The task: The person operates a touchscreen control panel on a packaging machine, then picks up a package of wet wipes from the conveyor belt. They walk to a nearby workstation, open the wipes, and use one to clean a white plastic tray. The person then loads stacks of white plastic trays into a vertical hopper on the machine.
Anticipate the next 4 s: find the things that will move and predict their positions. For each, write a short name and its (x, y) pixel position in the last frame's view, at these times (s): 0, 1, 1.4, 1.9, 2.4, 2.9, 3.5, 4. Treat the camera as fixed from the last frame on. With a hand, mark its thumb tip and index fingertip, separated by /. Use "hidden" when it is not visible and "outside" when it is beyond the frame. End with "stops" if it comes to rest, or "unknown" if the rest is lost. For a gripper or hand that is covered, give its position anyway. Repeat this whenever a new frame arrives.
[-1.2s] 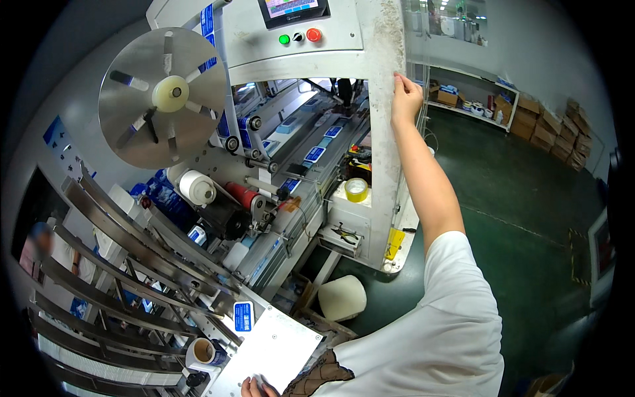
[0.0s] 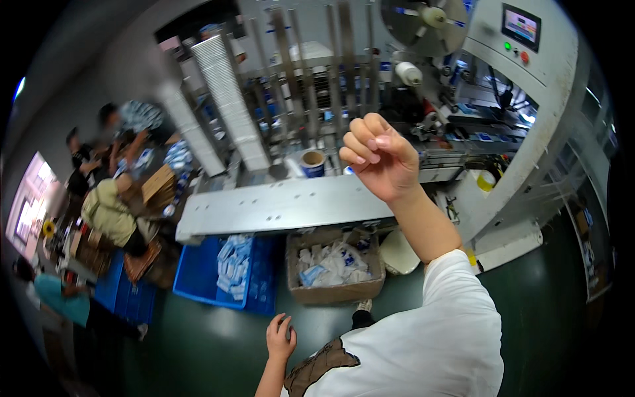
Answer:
left hand: (291, 328)/(290, 318) outside outside outside outside outside outside outside
right hand: (382, 138)/(389, 143) outside unknown

